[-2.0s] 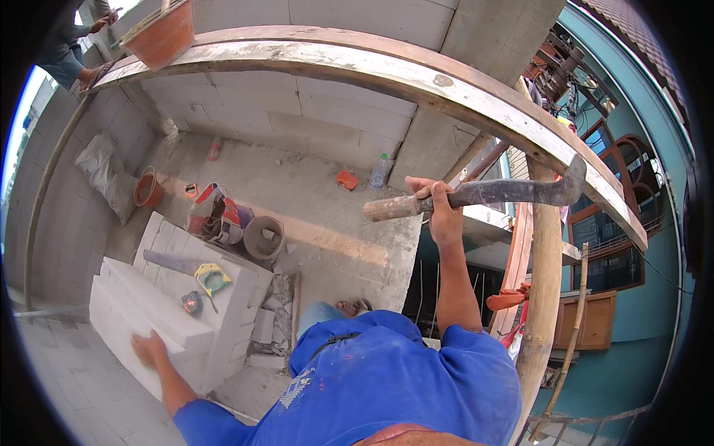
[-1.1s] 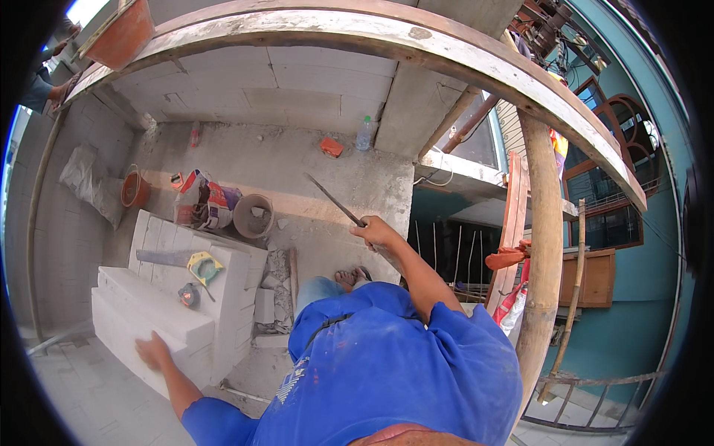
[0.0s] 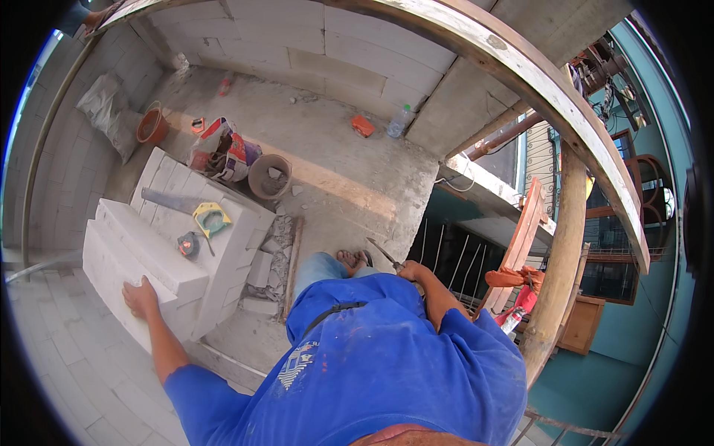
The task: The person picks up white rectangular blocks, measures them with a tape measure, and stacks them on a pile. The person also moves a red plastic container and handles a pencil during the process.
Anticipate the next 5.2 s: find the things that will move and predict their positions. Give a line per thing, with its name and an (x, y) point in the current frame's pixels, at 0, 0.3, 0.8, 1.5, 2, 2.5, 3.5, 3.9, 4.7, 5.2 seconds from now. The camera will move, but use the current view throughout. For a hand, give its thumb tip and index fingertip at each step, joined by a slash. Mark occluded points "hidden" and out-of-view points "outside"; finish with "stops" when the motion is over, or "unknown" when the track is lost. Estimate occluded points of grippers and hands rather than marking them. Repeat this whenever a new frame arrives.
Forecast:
hooked machete with wooden handle: (388, 258) (399, 270) (396, 249) (384, 261) (352, 237) (291, 226) (191, 219) (190, 224) (195, 230) (195, 230)
right hand: (392, 279)/(401, 273) (399, 292)/(405, 289) (400, 271)/(409, 271) (396, 273)/(405, 271) (373, 247)/(374, 246) (296, 248)/(300, 238) (225, 244)/(215, 219) (221, 237)/(224, 233) (381, 152)/(387, 156) (374, 139)/(380, 122)

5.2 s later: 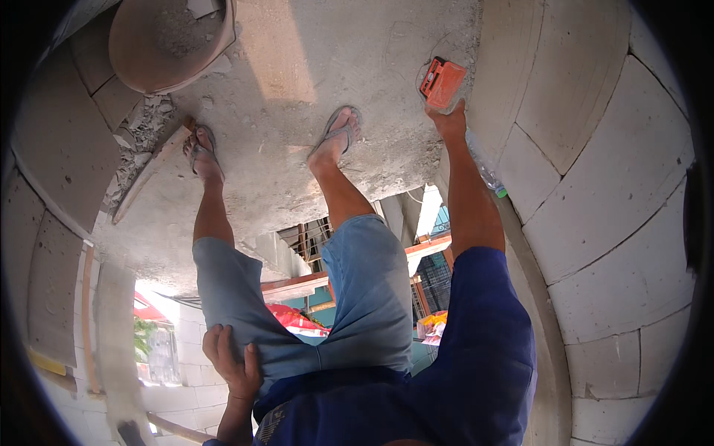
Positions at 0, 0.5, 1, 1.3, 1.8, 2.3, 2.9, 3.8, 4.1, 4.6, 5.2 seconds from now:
orange-red plastic container with black base: (443, 84) (407, 82) (234, 190) (203, 293) (227, 270) (258, 256) (239, 290) (230, 267) (229, 277) (178, 399) (179, 432)
bunch of thin wire: hidden hidden hidden hidden hidden (373, 51) (343, 118) (349, 57) (315, 85) (355, 239) (249, 317)
left hand: (246, 348)/(226, 329) (254, 351)/(232, 332) (234, 344)/(212, 328) (230, 309)/(182, 273) (238, 252)/(211, 223) (270, 270)/(240, 226) (261, 270)/(236, 224) (250, 281)/(231, 231) (253, 274)/(234, 223) (192, 354)/(186, 309) (164, 405)/(160, 389)
right hand: (426, 109)/(464, 101) (394, 89)/(419, 87) (256, 202)/(283, 151) (245, 281)/(259, 233) (340, 156)/(343, 156) (357, 71)/(365, 81) (337, 123)/(339, 122) (337, 61)/(346, 64) (311, 89)/(307, 101) (355, 213)/(347, 228) (202, 424)/(212, 374)

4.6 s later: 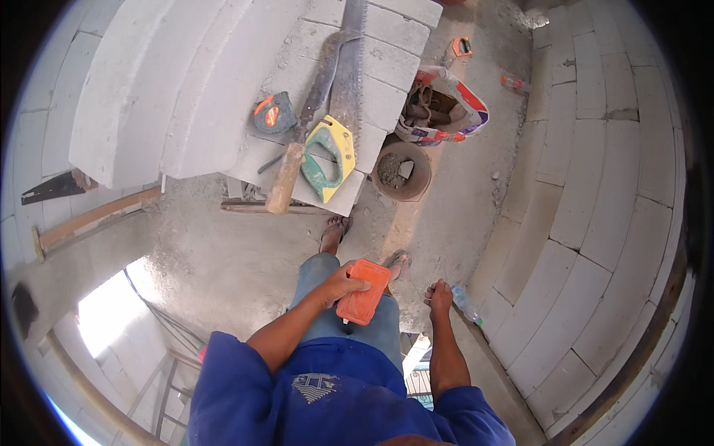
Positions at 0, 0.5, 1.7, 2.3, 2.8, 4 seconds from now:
orange-red plastic container with black base: (363, 292) (281, 328) (125, 316) (82, 227) (67, 122) hidden
bunch of thin wire: (431, 292) (453, 253) outside (184, 10) (197, 15) hidden
left hand: (368, 286)/(370, 270) (271, 317)/(285, 303) (114, 314)/(119, 300) (70, 220)/(79, 208) (63, 112)/(76, 104) unknown
right hand: (440, 276)/(432, 284) (464, 247)/(453, 252) (133, 39)/(151, 30) (134, 56)/(142, 42) (145, 63)/(151, 48) unknown

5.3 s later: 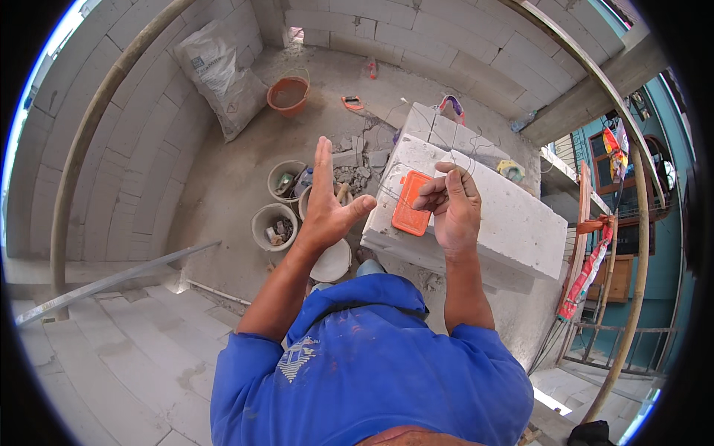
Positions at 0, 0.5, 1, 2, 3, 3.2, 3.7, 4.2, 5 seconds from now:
bunch of thin wire: (448, 165) (299, 198) (312, 235) (319, 242) (308, 249) (303, 218) (257, 203) hidden hidden
left hand: (376, 199)/(324, 144) (288, 205)/(280, 180) (296, 226)/(302, 224) (322, 248)/(321, 245) (314, 262)/(296, 249) (279, 274)/(263, 270) (291, 328)/(288, 332) (291, 329)/(294, 332) (282, 292)/(284, 293)
right hand: (459, 172)/(439, 168) (301, 198)/(297, 211) (321, 238)/(325, 226) (311, 234)/(313, 233) (309, 249)/(308, 249) (300, 227)/(299, 224) (260, 212)/(262, 191) (336, 265)/(339, 254) (344, 259)/(345, 248)

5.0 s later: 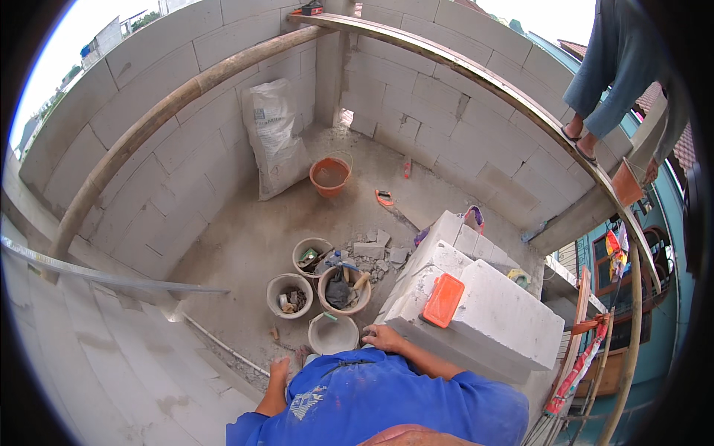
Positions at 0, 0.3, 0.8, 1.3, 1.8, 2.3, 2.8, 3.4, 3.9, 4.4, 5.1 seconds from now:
left hand: (288, 356)/(288, 357) (288, 364)/(287, 366) (286, 362)/(285, 366) (288, 339)/(285, 342) (294, 338)/(291, 341) (285, 364)/(286, 348) (307, 361)/(309, 343) (303, 374)/(307, 354) (308, 376)/(312, 355) (322, 358)/(327, 338) (323, 365)/(327, 344)
right hand: (363, 340)/(365, 330) (365, 337)/(365, 326) (481, 267)/(483, 260) (493, 294)/(500, 291) stops

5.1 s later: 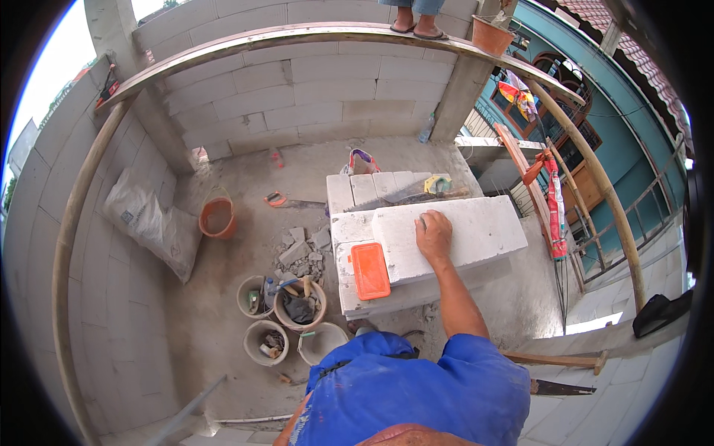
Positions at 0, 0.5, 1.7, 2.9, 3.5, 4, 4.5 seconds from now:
left hand: (327, 389)/(317, 368) (334, 426)/(325, 404) (365, 394)/(361, 366) (401, 301)/(366, 274) (394, 293)/(372, 272) (350, 246)/(334, 231) (390, 203)/(387, 194)
right hand: (419, 223)/(423, 217) (423, 220)/(426, 216) (402, 233)/(402, 224) (517, 240)/(525, 234) (519, 237)/(529, 230) (499, 220)/(509, 211) (475, 230)/(486, 218)

